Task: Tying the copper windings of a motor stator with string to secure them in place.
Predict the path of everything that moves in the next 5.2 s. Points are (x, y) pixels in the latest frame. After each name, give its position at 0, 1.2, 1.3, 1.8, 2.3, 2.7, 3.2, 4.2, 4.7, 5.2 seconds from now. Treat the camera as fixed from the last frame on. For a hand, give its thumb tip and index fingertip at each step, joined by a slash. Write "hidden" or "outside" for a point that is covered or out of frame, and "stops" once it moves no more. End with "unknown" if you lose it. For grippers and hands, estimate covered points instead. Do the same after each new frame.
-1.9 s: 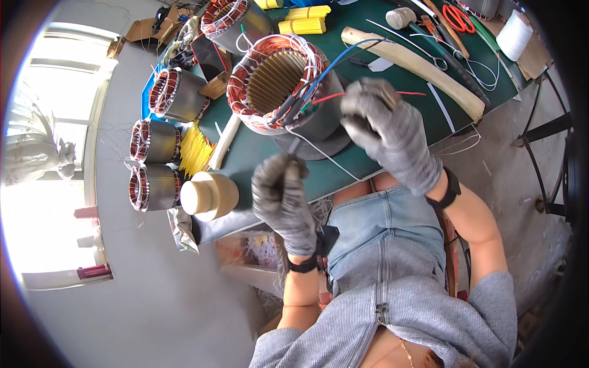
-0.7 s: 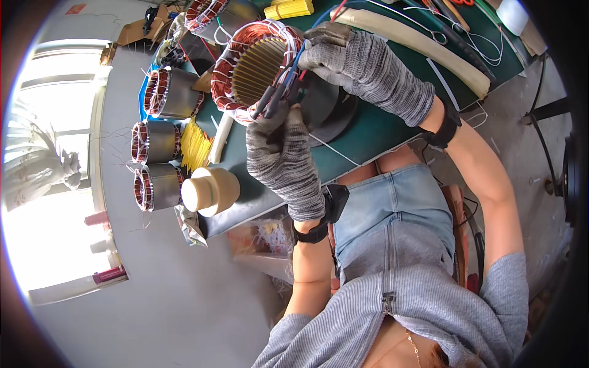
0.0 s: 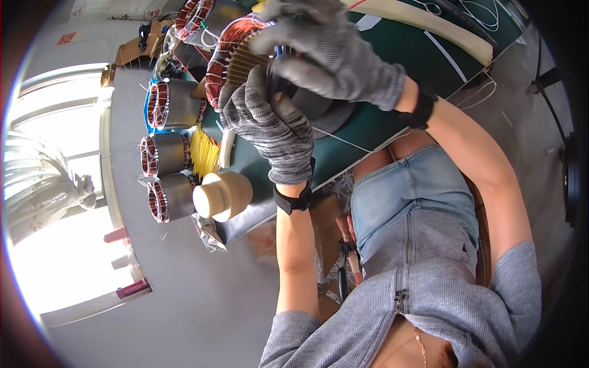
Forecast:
copper-wound motor stator with lead wires: (258, 70) (250, 77) (249, 74) (253, 69) (247, 64) (281, 66) (276, 66) (263, 71) (259, 75) (252, 72)
white binding string: (354, 144) (354, 144) (354, 144) (354, 144) (354, 144) (373, 144) (346, 141) (340, 143) (412, 43) (382, 115)
left hand: (278, 91)/(256, 67) (277, 100)/(259, 90) (279, 96)/(256, 85) (277, 98)/(259, 91) (277, 97)/(259, 92) (278, 89)/(260, 90) (268, 95)/(238, 72) (286, 91)/(230, 62) (279, 95)/(266, 82) (285, 92)/(277, 76)
right hand: (273, 68)/(263, 44) (256, 82)/(230, 61) (265, 81)/(244, 58) (254, 78)/(241, 42) (259, 72)/(231, 51) (503, 87)/(502, 80) (370, 125)/(376, 119) (343, 65)/(330, 51) (555, 125)/(549, 98) (498, 113)/(497, 92)

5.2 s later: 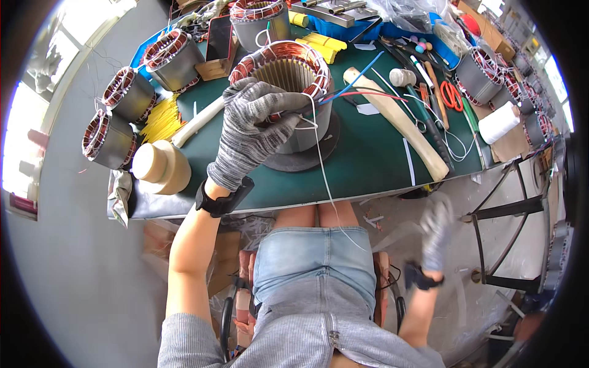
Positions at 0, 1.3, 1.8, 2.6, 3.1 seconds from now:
copper-wound motor stator with lead wires: (285, 86) (277, 89) (276, 86) (276, 73) (273, 75)
white binding string: (327, 184) (293, 191) (292, 191) (307, 190) (297, 180)
left hand: (289, 118)/(296, 103) (284, 115)/(296, 92) (289, 110)/(299, 93) (306, 121)/(333, 103) (283, 123)/(326, 107)
right hand: (428, 219)/(434, 204) (331, 109)/(317, 121) (327, 113)/(312, 123) (327, 125)/(316, 132) (325, 132)/(313, 138)

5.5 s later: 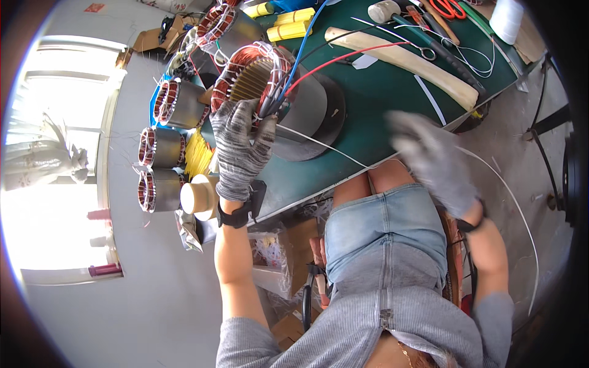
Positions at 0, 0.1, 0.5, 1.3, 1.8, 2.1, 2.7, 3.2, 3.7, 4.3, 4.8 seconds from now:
white binding string: (354, 160) (294, 133) (290, 192) (351, 163) (347, 159) (349, 159) (350, 163) (350, 163) (362, 174) (362, 164) (367, 106)
left hand: (271, 118)/(263, 107) (270, 117)/(261, 106) (280, 130)/(264, 106) (278, 124)/(262, 102) (279, 124)/(260, 104) (280, 124)/(261, 104) (267, 127)/(260, 101) (273, 122)/(263, 106) (267, 117)/(263, 103) (286, 118)/(271, 100) (274, 115)/(261, 98)
right hand: (404, 144)/(397, 116) (300, 121)/(293, 133) (298, 122)/(287, 134) (315, 70)/(313, 95) (301, 87)/(300, 94) (304, 102)/(290, 87) (301, 102)/(289, 88) (289, 92)/(286, 84) (296, 105)/(312, 100) (311, 101)/(306, 93) (404, 130)/(404, 106)

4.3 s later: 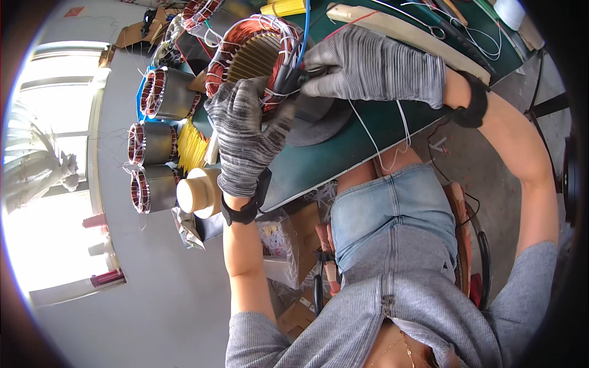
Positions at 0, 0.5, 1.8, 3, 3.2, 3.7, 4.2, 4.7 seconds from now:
white binding string: (375, 147) (375, 85) (287, 93) (330, 122) (335, 119) (373, 91) (385, 108) (313, 134)
left hand: (288, 101)/(270, 81) (273, 99)/(259, 81) (281, 100)/(266, 63) (284, 98)/(267, 82) (281, 99)/(262, 85) (281, 99)/(263, 82) (285, 101)/(266, 80) (292, 96)/(276, 70)
right hand: (316, 80)/(309, 72) (416, 110)/(413, 84) (307, 101)/(291, 86) (330, 86)/(326, 75) (329, 84)/(327, 74) (538, 127)/(532, 92) (491, 134)/(492, 118) (317, 82)/(303, 101)

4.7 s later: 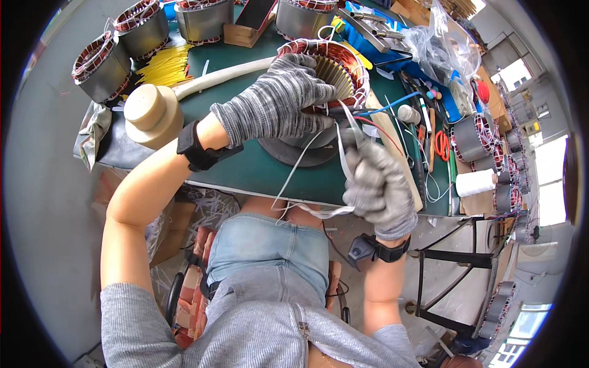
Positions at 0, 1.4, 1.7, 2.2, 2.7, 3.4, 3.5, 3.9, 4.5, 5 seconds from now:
copper-wound motor stator with lead wires: (320, 85) (319, 63) (328, 77) (320, 88) (322, 91) (320, 81) (324, 82) (327, 86) (323, 90) (317, 84)
white binding string: (341, 161) (321, 166) (318, 166) (321, 186) (300, 201) (342, 163) (342, 165) (324, 161) (329, 207) (337, 175)
left hand: (323, 121)/(328, 96) (323, 142)/(339, 130) (327, 133)/(341, 118) (315, 121)/(314, 101) (309, 108)/(311, 85) (307, 111)/(322, 76) (306, 114)/(331, 61) (313, 115)/(320, 90) (316, 122)/(322, 98) (315, 120)/(326, 97)
right hand: (377, 139)/(360, 139) (339, 164)/(326, 159) (329, 155)/(314, 158) (351, 145)/(339, 142) (359, 278)/(363, 269) (370, 127)/(371, 111) (366, 100)/(367, 86) (352, 146)/(362, 131) (393, 309)/(388, 306) (371, 134)/(364, 138)

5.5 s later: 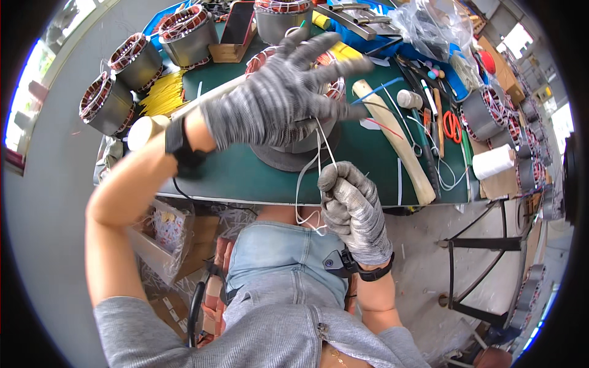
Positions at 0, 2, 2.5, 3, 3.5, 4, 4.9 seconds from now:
white binding string: (311, 170) (310, 177) (302, 170) (337, 182) (334, 171) (336, 161) (302, 180)
left hand: (324, 117)/(344, 107) (299, 119)/(295, 103) (290, 120)/(289, 101) (294, 113)/(298, 94) (284, 118)/(289, 97) (293, 124)/(294, 102) (295, 124)/(297, 104)
right hand: (337, 183)/(325, 185) (320, 143)/(307, 147) (363, 152)/(349, 149) (397, 233)/(407, 222) (343, 156)/(342, 137) (322, 125)/(329, 120) (335, 137)/(328, 156)

